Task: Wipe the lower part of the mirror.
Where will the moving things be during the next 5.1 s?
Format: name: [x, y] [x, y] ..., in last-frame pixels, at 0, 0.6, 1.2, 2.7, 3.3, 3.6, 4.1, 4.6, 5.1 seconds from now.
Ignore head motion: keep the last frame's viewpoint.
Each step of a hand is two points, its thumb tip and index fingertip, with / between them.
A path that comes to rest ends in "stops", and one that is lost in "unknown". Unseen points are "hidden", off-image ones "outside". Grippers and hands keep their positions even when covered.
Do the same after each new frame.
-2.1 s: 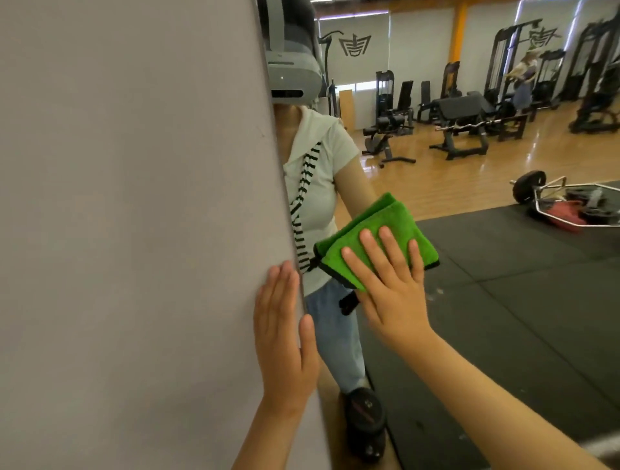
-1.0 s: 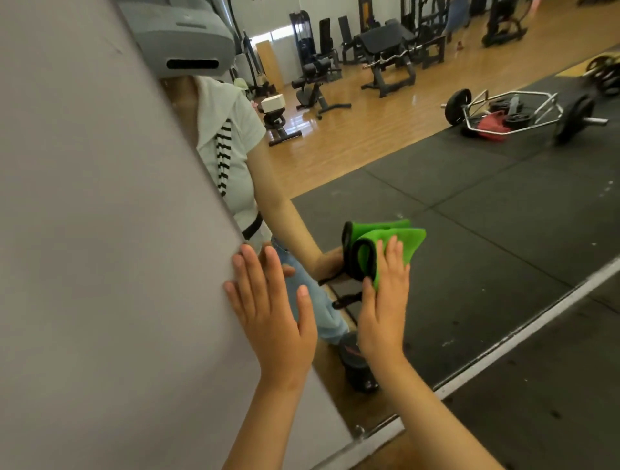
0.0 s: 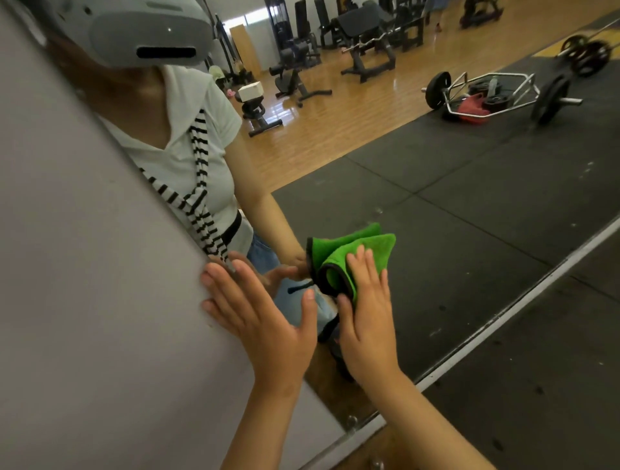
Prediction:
green microfiber cloth: [358, 264] [367, 244] [368, 246] [386, 225] [383, 234] [371, 247] [372, 249] [384, 222] [346, 301]
left hand: [306, 282]/[224, 259] [303, 285]/[226, 261] [306, 284]/[230, 260] [311, 279]/[226, 261] [309, 285]/[226, 259] [310, 288]/[226, 261] [312, 292]/[229, 264] [311, 294]/[227, 262] [318, 290]/[229, 262]
right hand: [341, 289]/[351, 248] [356, 244]/[359, 228] [359, 233]/[381, 221] [390, 209]/[392, 205] [387, 219]/[390, 215] [378, 232]/[380, 228] [374, 237]/[375, 232] [397, 207]/[397, 204] [353, 284]/[353, 284]

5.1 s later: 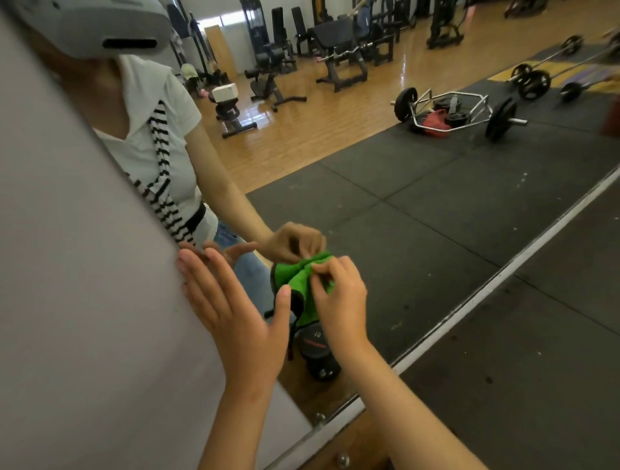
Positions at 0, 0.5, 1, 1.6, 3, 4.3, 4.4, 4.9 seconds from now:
green microfiber cloth: [310, 289] [335, 247] [341, 223] [339, 227] [274, 288] [256, 299] [254, 299] [247, 303]
left hand: [282, 276]/[198, 248] [263, 296]/[200, 253] [288, 265]/[201, 257] [275, 289]/[209, 255] [231, 289]/[206, 254] [192, 298]/[178, 249] stops
right hand: [316, 274]/[316, 273] [342, 231]/[342, 231] [342, 207]/[345, 206] [342, 210]/[345, 208] [251, 315]/[247, 273] [224, 296]/[271, 261] [223, 289]/[272, 254] [223, 284]/[259, 252]

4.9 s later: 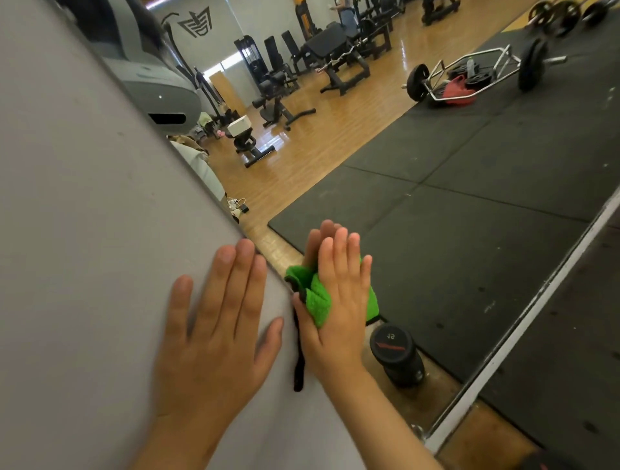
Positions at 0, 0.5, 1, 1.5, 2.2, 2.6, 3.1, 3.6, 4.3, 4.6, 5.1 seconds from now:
green microfiber cloth: [334, 296] [366, 315] [346, 287] [342, 298] [348, 292] [353, 274] [355, 245] [378, 244] [407, 203] [412, 237] [409, 208]
left hand: [268, 303]/[243, 244] [266, 303]/[243, 244] [274, 303]/[245, 244] [275, 302]/[244, 244] [272, 304]/[243, 247] [270, 304]/[242, 248] [270, 304]/[242, 249] [277, 304]/[247, 251] [334, 218]/[311, 157] [340, 217]/[318, 156] [347, 221]/[321, 162]
right hand: [300, 279]/[336, 229] [345, 304]/[396, 291] [315, 276]/[357, 240] [356, 282]/[373, 241] [347, 295]/[379, 269] [366, 265]/[371, 255] [367, 241]/[366, 229] [366, 250]/[368, 229] [406, 200]/[403, 191] [407, 227]/[404, 222] [416, 190]/[416, 184]

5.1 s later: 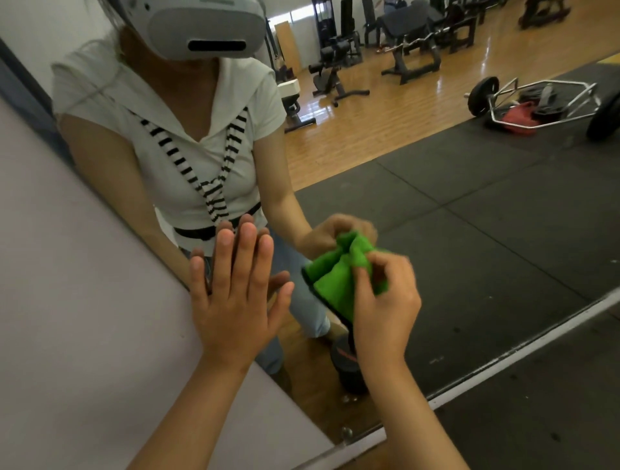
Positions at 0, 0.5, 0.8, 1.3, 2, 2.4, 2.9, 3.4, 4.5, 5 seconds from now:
green microfiber cloth: [349, 278] [349, 261] [339, 299] [343, 307] [345, 292] [353, 302] [389, 292] [421, 285] [451, 256] [491, 227]
left hand: [287, 275]/[261, 235] [289, 277]/[262, 234] [290, 276]/[260, 233] [291, 280]/[261, 234] [290, 282]/[261, 233] [286, 279]/[259, 234] [287, 279]/[257, 234] [386, 277]/[411, 227] [406, 253]/[413, 209] [413, 237]/[420, 194]
right hand: [361, 264]/[363, 258] [362, 253]/[366, 249] [350, 288]/[352, 291] [304, 312]/[344, 287] [310, 296]/[337, 266] [317, 302]/[354, 278] [358, 292]/[398, 274] [397, 282]/[431, 270] [425, 258]/[461, 242] [467, 233]/[496, 210]

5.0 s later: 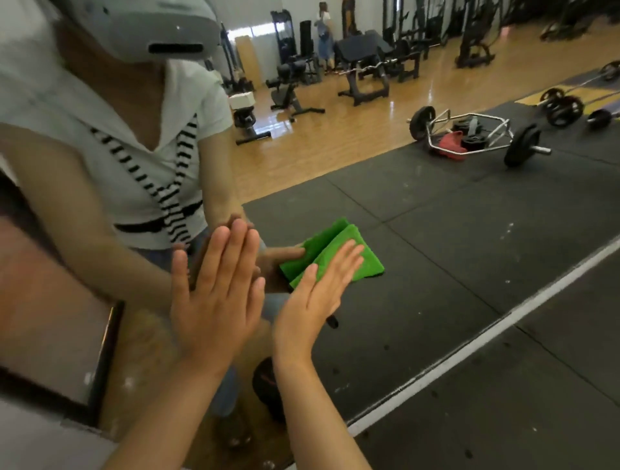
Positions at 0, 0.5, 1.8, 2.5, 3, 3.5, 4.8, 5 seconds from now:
green microfiber cloth: [344, 258] [344, 270] [378, 234] [427, 218] [483, 191] [405, 210] [426, 231] [434, 218]
left hand: [256, 269]/[245, 223] [258, 268]/[246, 228] [319, 303]/[306, 276] [323, 302]/[306, 276] [327, 301]/[307, 276] stops
right hand: [317, 265]/[351, 239] [317, 297]/[328, 255] [356, 254]/[362, 219] [415, 237]/[419, 204] [463, 200]/[482, 157] [384, 222]/[391, 185] [398, 241]/[412, 205] [405, 227]/[433, 185]

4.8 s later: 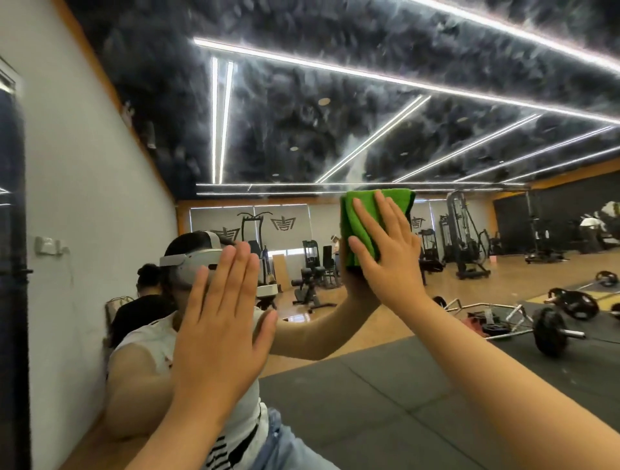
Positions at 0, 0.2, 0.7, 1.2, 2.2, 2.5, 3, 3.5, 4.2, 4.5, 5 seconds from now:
green microfiber cloth: [380, 225] [386, 216] [364, 292] [410, 273] [438, 241] [443, 288] [458, 308] [479, 319] [486, 311] [509, 302] [532, 322]
left hand: [270, 307]/[246, 249] [272, 305]/[247, 249] [274, 305]/[247, 247] [273, 308]/[246, 250] [362, 288]/[348, 230] [404, 283]/[399, 233] [411, 309]/[402, 262] [416, 310]/[402, 261] [415, 314]/[410, 263] [418, 314]/[413, 263] [418, 318]/[395, 266]
right hand: [352, 235]/[359, 197] [358, 222]/[377, 185] [357, 311]/[350, 271] [397, 281]/[399, 244] [417, 255]/[413, 219] [439, 320]/[425, 285] [458, 339]/[447, 305] [481, 348]/[478, 311] [476, 340]/[480, 303] [504, 322]/[500, 293] [523, 345]/[519, 313]

